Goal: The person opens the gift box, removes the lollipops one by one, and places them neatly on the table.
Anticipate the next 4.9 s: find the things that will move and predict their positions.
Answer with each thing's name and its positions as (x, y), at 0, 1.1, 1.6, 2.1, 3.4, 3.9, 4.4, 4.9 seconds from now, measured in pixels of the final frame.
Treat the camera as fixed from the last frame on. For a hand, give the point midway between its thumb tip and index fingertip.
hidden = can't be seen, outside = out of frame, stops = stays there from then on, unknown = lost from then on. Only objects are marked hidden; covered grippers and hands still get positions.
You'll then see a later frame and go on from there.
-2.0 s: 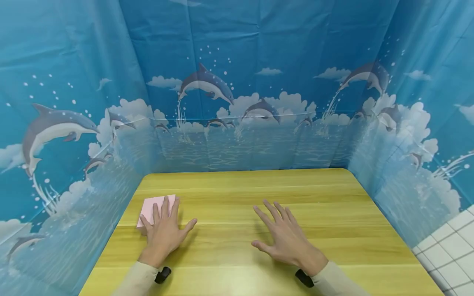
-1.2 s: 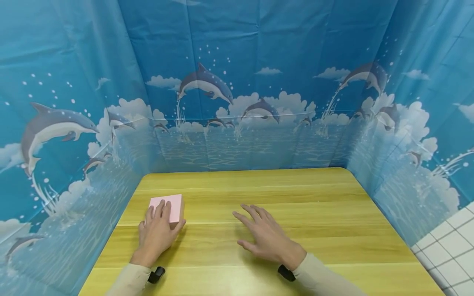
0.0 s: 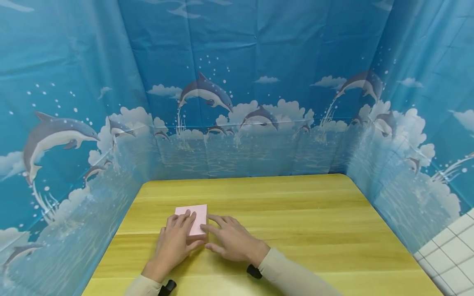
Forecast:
pink box lid: (190, 220) (214, 224) (231, 227) (244, 228) (253, 229) (251, 230) stops
pink gift box base: (192, 227) (215, 230) (232, 234) (245, 235) (249, 236) stops
left hand: (206, 226) (219, 231) (236, 233) (247, 234) (248, 229) stops
right hand: (210, 236) (236, 240) (253, 244) (267, 244) (271, 227) (269, 228) stops

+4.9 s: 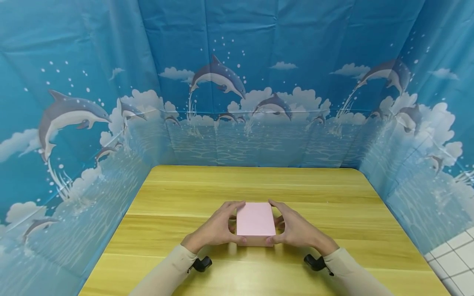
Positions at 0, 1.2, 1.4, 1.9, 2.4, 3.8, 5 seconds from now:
pink box lid: (256, 220) (255, 210) (253, 209) (250, 205) (244, 197) (217, 194) (205, 206)
left hand: (254, 220) (252, 212) (250, 210) (247, 201) (237, 193) (214, 195) (200, 212)
right hand: (274, 218) (274, 208) (273, 206) (269, 202) (265, 195) (240, 202) (220, 218)

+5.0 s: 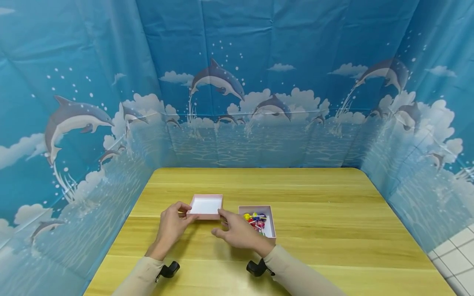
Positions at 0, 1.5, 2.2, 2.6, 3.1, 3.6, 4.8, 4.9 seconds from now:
left hand: (201, 213) (222, 210) (243, 212) (253, 217) (255, 219) stops
right hand: (221, 219) (230, 213) (247, 209) (254, 210) (252, 223) (253, 232) stops

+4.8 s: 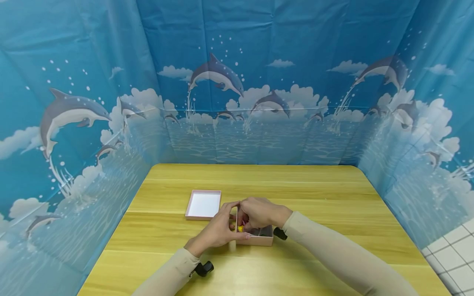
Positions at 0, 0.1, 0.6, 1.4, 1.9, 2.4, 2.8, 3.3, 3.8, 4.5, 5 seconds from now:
yellow lollipop: (241, 229) (240, 229) (241, 229) (241, 226) (242, 219) (245, 202) (254, 193) (266, 189) (274, 193) (276, 197) (276, 198)
right hand: (249, 229) (248, 229) (248, 229) (248, 226) (249, 218) (254, 203) (263, 195) (275, 191) (283, 193) stops

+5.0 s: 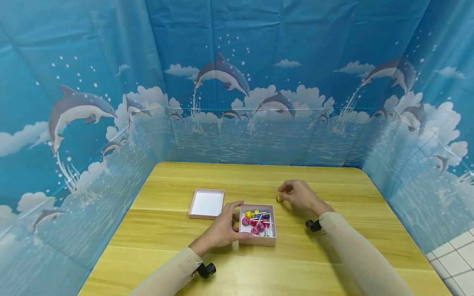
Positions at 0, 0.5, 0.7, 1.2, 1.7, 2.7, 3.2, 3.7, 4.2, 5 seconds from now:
right hand: (286, 193) (278, 195) (272, 197) (257, 211) (252, 224) (253, 228) (253, 228) (253, 224) (253, 222) (257, 214)

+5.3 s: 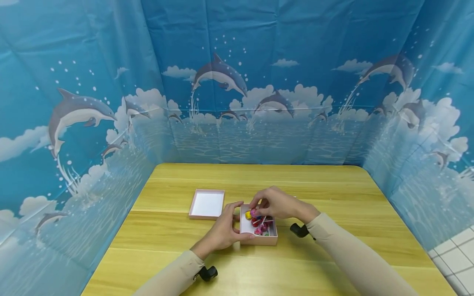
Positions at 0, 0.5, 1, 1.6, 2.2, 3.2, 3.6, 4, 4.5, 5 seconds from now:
pink lollipop: (255, 213) (258, 208) (263, 205) (272, 201) (281, 202) stops
right hand: (260, 211) (263, 207) (268, 204) (279, 200) (287, 202) (287, 204) (287, 203) (287, 203) (290, 201) (286, 198)

